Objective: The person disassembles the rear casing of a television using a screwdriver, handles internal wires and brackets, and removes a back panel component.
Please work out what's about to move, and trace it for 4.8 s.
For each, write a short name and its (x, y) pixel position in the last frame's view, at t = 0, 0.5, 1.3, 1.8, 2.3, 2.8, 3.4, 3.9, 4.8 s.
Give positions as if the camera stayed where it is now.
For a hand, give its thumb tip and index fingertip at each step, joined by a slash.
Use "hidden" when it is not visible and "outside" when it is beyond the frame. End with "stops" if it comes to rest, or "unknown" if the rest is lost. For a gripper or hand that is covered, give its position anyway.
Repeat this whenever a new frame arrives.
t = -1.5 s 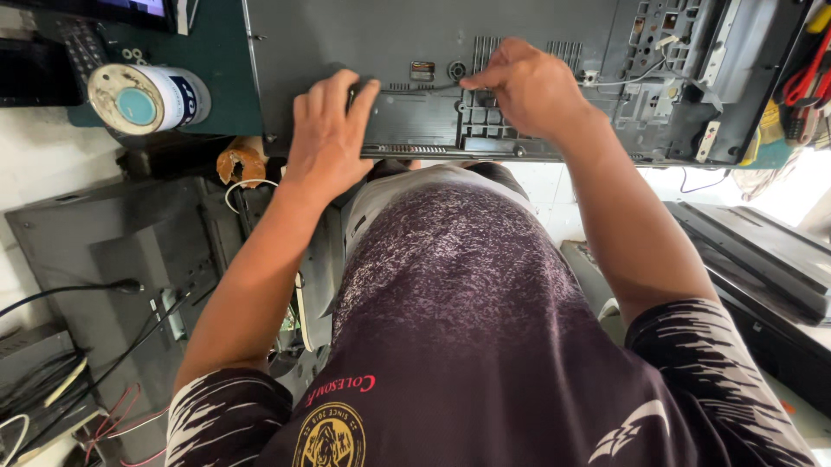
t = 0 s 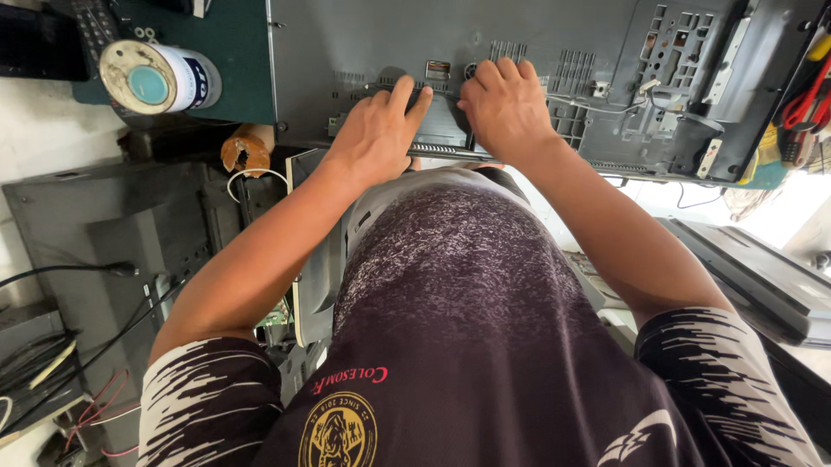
thin black cable: (519, 93) (522, 93) (484, 84) (493, 88) (538, 81) (542, 90) (560, 83) (566, 82) (557, 95)
left hand: (415, 168)/(427, 95) (412, 167)/(427, 101) (409, 165)/(427, 100) (406, 149)/(438, 97) (428, 154)/(466, 94) (438, 164)/(469, 94) (523, 108)/(536, 113) (543, 100)/(545, 109) (536, 113)/(540, 102)
right hand: (463, 107)/(475, 103) (462, 107)/(472, 104) (499, 89)/(493, 82) (518, 96)/(502, 93) (586, 93)/(562, 77) (583, 105)/(574, 98) (592, 89)/(586, 83) (592, 93)/(587, 89) (577, 125)/(546, 94)

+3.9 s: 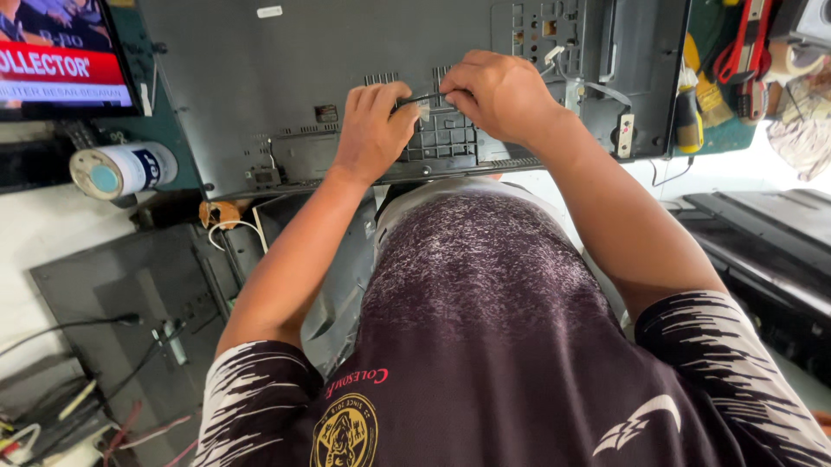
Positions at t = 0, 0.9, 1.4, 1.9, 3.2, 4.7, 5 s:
thin black cable: (426, 96) (422, 109) (428, 110) (431, 110) (429, 112) (452, 109) (457, 106)
left hand: (413, 116)/(413, 124) (405, 130)/(400, 120) (415, 121)/(416, 120) (404, 122)/(419, 116) (403, 120)/(406, 122) (416, 117)/(432, 116) (413, 122)/(443, 114)
right hand: (453, 99)/(449, 97) (449, 132)/(422, 108) (456, 118)/(455, 110) (490, 111)/(484, 113) (499, 112)/(481, 111) (538, 96)/(522, 103) (540, 99)/(528, 101)

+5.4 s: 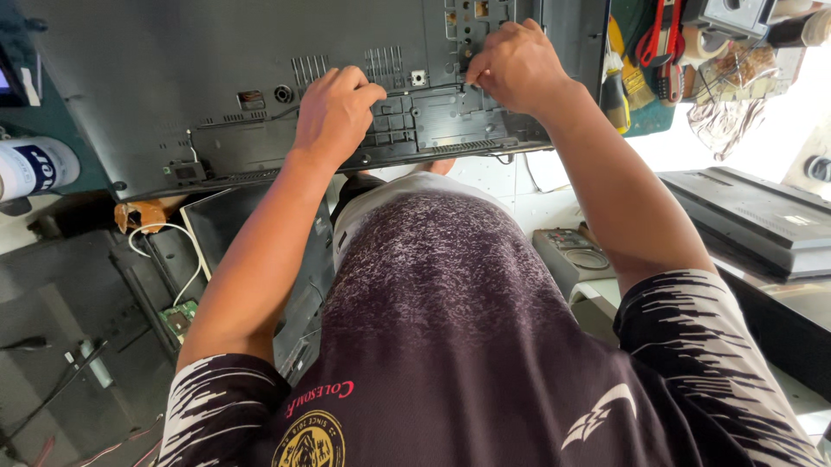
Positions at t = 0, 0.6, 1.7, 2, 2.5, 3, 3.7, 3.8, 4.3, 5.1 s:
thin black cable: (397, 92) (361, 98) (365, 100) (365, 101) (363, 101) (367, 102) (366, 99) (366, 99) (365, 94) (355, 104)
left hand: (356, 108)/(383, 99) (437, 100)/(440, 90) (447, 98)/(456, 95) (446, 101)/(455, 98) (456, 97)/(457, 92) (457, 91)/(454, 92) (448, 98)/(457, 94) (448, 97)/(458, 93) (444, 94)/(456, 94) (462, 175)/(451, 103)

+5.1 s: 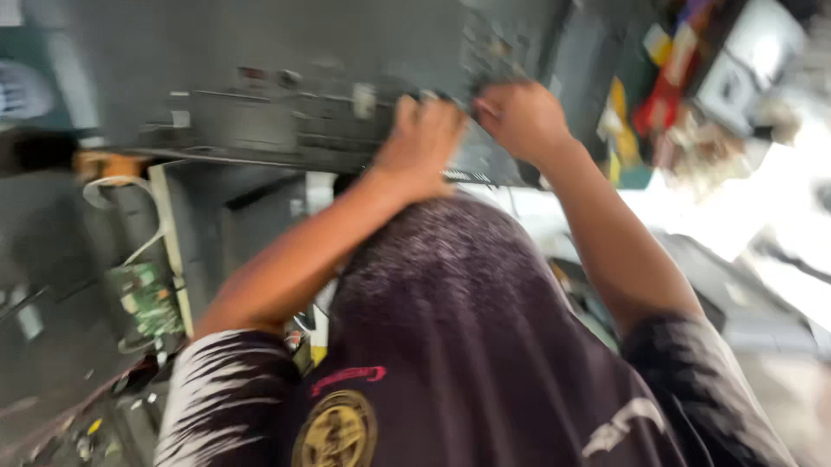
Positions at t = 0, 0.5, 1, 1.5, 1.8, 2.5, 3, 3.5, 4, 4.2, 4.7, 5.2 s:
left hand: (458, 195)/(463, 126) (463, 197)/(471, 128) (459, 195)/(471, 134) (457, 184)/(461, 129) (459, 187)/(460, 123) (457, 184)/(460, 115) (456, 188)/(457, 121) (454, 182)/(457, 120) (456, 184)/(456, 119) (448, 179)/(455, 118) (437, 163)/(454, 117) (457, 192)/(455, 116)
right hand: (485, 120)/(483, 113) (481, 113)/(489, 106) (486, 118)/(494, 115) (485, 116)/(489, 119) (488, 121)/(493, 125) (488, 126)/(487, 132) (485, 130)/(489, 127) (476, 130)/(479, 120) (485, 124)/(482, 114) (488, 118)/(487, 114) (500, 108)/(491, 117) (495, 113)/(496, 112)

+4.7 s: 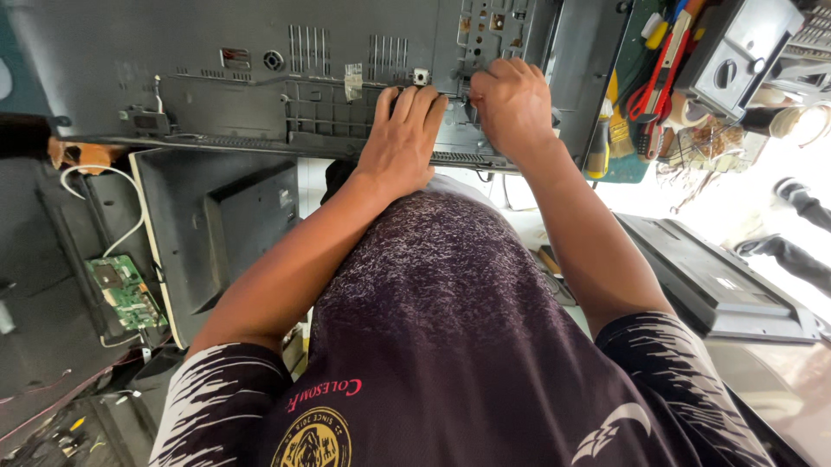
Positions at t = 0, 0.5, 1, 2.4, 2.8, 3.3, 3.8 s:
left hand: (426, 155)/(443, 107) (447, 185)/(443, 106) (325, 194)/(291, 128) (179, 157)/(150, 90) (245, 181)/(210, 105) (411, 185)/(445, 132) (203, 91)/(154, 63)
right hand: (489, 98)/(481, 107) (484, 103)/(485, 102) (453, 121)/(459, 110) (342, 175)/(353, 101) (444, 172)/(487, 149) (581, 163)/(595, 155) (592, 79)/(616, 65)

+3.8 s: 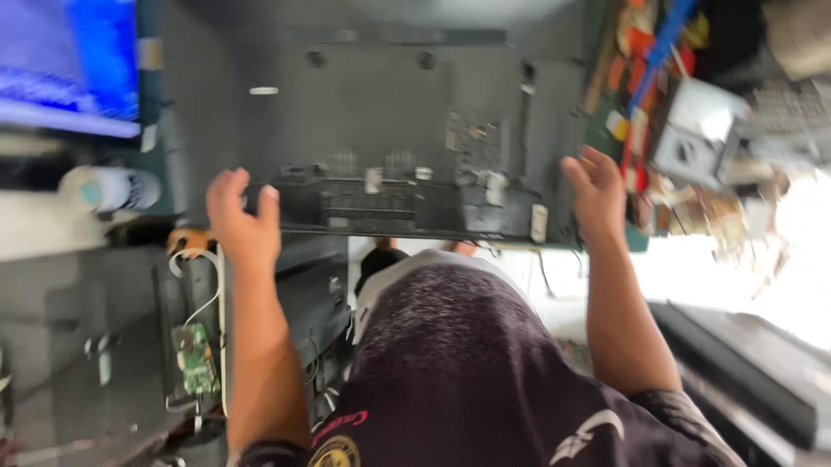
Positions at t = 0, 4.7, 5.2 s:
crumpled white rag: hidden (565, 191) (603, 165)
right hand: (567, 165)/(589, 154) (652, 197)/(638, 196) (602, 178)/(598, 172)

